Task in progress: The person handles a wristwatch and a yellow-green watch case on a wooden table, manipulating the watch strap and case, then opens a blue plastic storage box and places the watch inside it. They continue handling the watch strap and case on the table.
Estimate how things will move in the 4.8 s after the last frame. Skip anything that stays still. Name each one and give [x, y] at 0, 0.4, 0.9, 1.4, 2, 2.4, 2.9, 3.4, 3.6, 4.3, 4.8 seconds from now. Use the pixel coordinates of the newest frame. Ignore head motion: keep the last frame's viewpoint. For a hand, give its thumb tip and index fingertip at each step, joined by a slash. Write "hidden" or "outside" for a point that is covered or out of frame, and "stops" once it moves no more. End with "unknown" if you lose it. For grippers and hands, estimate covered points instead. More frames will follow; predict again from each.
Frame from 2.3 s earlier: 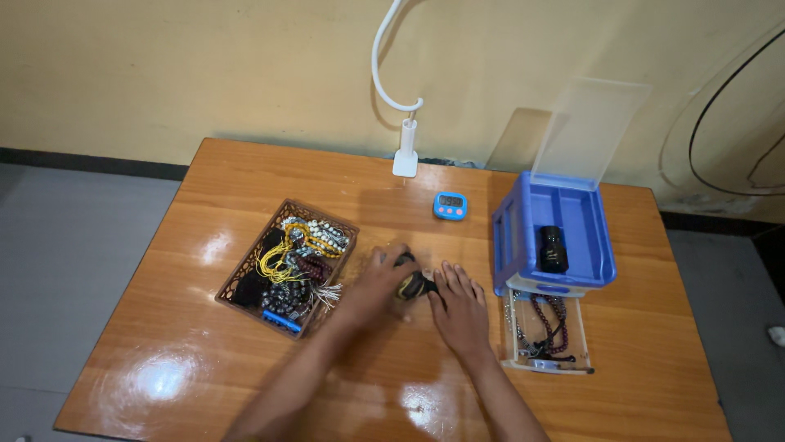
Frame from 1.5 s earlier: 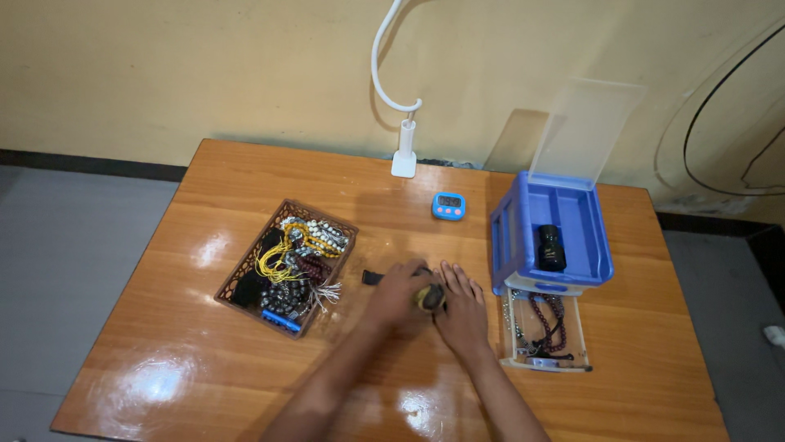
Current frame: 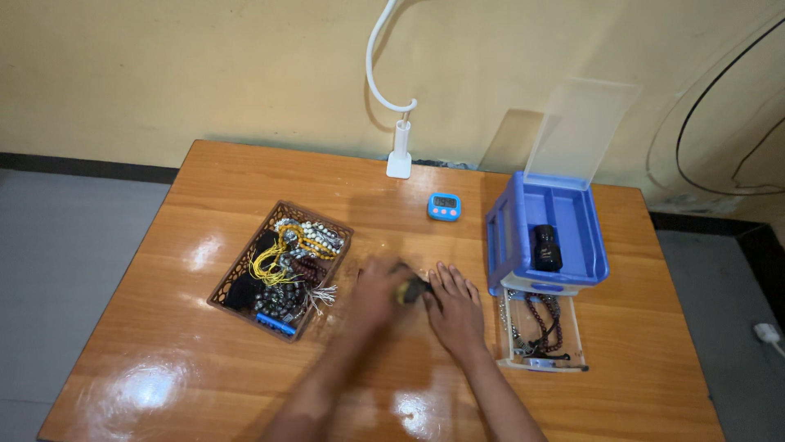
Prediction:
yellow-green and dark grey cloth: [408, 287] [402, 282] [390, 279] [418, 293] [390, 278] [389, 279] [405, 285] [416, 293] [390, 276] [418, 294] [390, 278]
left hand: [411, 303]/[413, 277] [408, 297]/[410, 275] [397, 291]/[399, 267] [411, 306]/[418, 277] [399, 291]/[401, 269] [399, 292]/[400, 269] [405, 300]/[406, 273] [412, 310]/[415, 281] [402, 281]/[397, 264] [415, 306]/[418, 278] [403, 289]/[399, 268]

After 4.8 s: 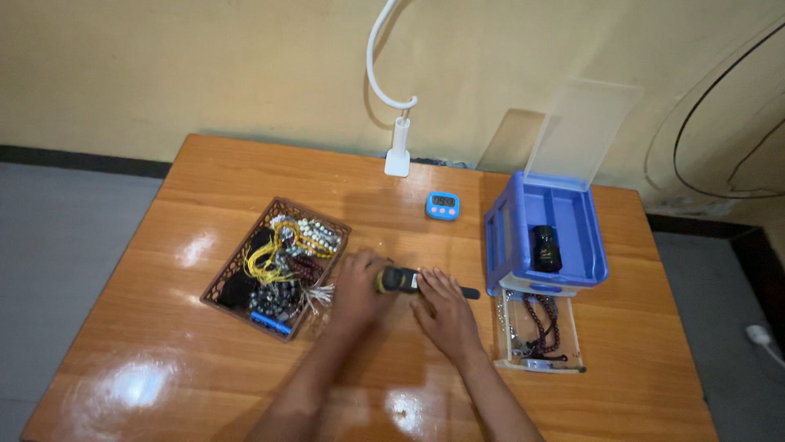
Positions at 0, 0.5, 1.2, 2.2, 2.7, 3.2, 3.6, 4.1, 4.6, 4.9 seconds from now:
yellow-green and dark grey cloth: [388, 279] [416, 298] [426, 302] [405, 288] [403, 287] [396, 284] [402, 286] [416, 294] [400, 280] [412, 291]
left hand: [401, 290]/[397, 269] [407, 311]/[413, 279] [422, 320]/[432, 283] [397, 320]/[412, 275] [408, 300]/[405, 273] [408, 301]/[396, 273] [409, 302]/[404, 271] [417, 305]/[429, 284] [404, 294]/[409, 282] [425, 314]/[409, 276]

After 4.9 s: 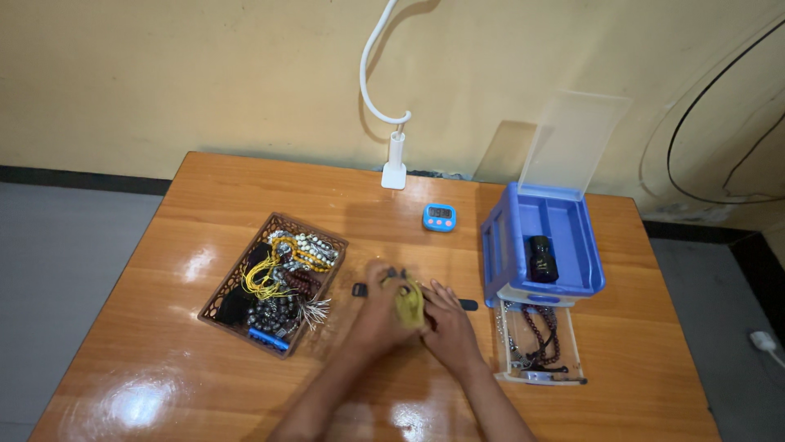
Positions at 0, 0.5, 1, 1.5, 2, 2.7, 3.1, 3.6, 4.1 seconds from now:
yellow-green and dark grey cloth: [407, 301] [411, 295] [404, 285] [406, 309] [379, 284] [390, 290] [377, 275] [399, 289] [406, 294]
left hand: [421, 323]/[404, 285] [408, 317]/[411, 288] [409, 305]/[405, 278] [409, 328]/[405, 291] [388, 293]/[377, 265] [397, 299]/[399, 262] [380, 275]/[364, 242] [405, 297]/[404, 264] [410, 303]/[408, 267]

